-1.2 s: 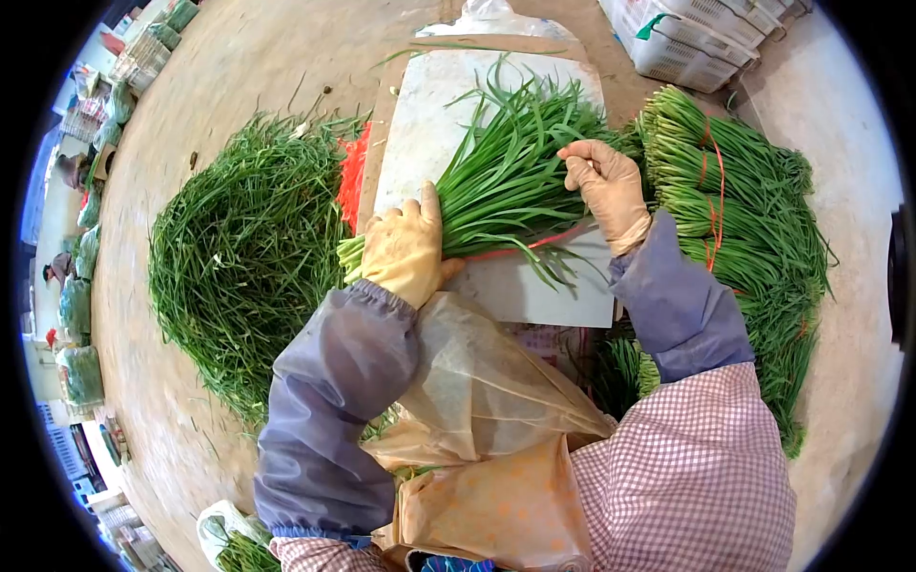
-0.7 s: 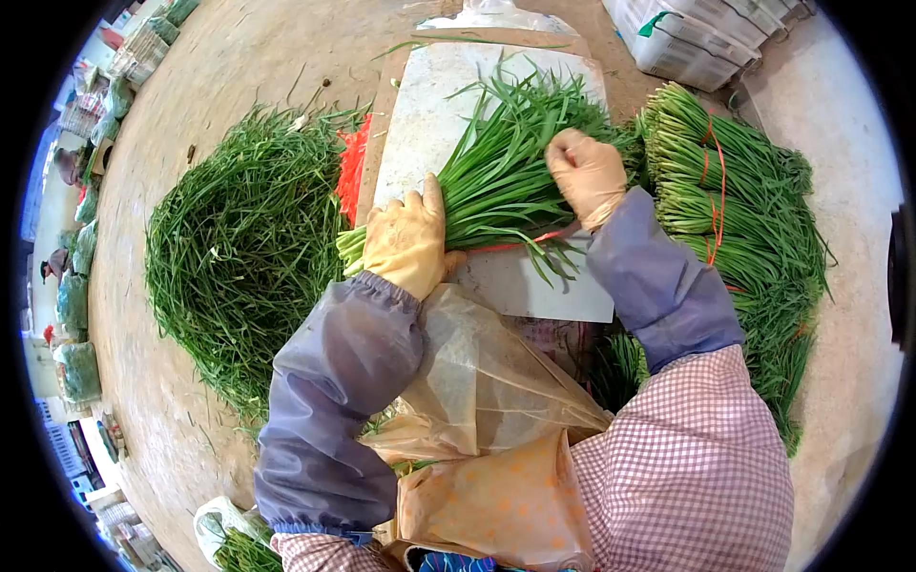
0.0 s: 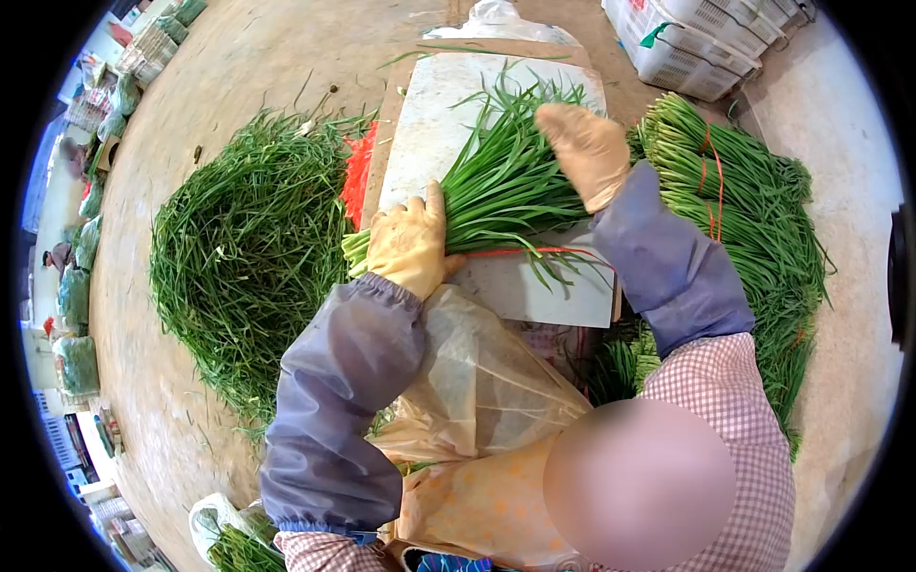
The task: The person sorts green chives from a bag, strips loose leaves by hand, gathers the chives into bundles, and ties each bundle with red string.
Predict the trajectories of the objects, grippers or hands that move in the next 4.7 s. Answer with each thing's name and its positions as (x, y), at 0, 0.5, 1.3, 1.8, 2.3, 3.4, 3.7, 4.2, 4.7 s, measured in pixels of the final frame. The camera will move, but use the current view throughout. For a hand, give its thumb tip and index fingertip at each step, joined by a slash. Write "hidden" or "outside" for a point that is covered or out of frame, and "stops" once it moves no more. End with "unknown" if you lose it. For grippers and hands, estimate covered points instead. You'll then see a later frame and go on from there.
bunch of green chives: (490, 186) (497, 189) (490, 185) (492, 187) (503, 198) (502, 242) (490, 258) (489, 260) (520, 257)
left hand: (454, 260)/(428, 182) (450, 263)/(435, 191) (449, 261)/(435, 198) (446, 258)/(436, 200) (426, 241)/(441, 175) (425, 277)/(455, 211) (423, 278)/(442, 229) (412, 302)/(447, 234) (415, 310)/(450, 234)
right hand: (542, 118)/(540, 110) (605, 187)/(595, 184) (543, 155)/(539, 153) (594, 143)/(588, 147) (671, 207)/(657, 210) (737, 366)/(712, 337) (639, 266)/(641, 252) (630, 249)/(624, 253) (622, 291)/(616, 287)

